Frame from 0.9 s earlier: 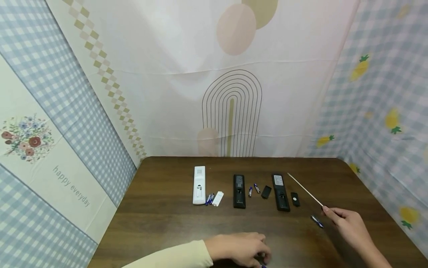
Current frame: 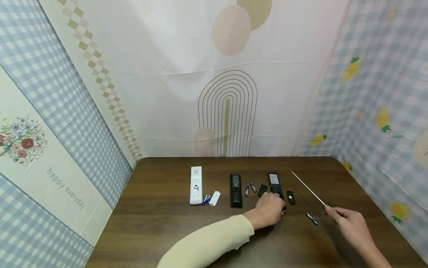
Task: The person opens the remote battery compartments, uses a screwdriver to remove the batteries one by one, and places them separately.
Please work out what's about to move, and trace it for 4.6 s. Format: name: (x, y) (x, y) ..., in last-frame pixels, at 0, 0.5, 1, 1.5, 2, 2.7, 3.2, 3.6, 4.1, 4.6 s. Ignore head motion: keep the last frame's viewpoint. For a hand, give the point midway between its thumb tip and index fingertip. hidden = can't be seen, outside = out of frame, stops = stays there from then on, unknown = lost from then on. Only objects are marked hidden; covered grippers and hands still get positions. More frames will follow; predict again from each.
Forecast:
long screwdriver with black handle: (320, 200) (323, 201) (327, 201) (330, 202) (326, 202) (320, 204) (320, 205) (321, 203) (323, 205) hidden
left hand: (283, 213) (286, 213) (317, 223) (313, 225) (292, 218) (269, 203) (231, 199) (218, 206) (216, 207) unknown
right hand: (325, 207) (329, 209) (332, 209) (335, 210) (331, 211) (326, 212) (326, 213) (329, 215) (330, 221) unknown

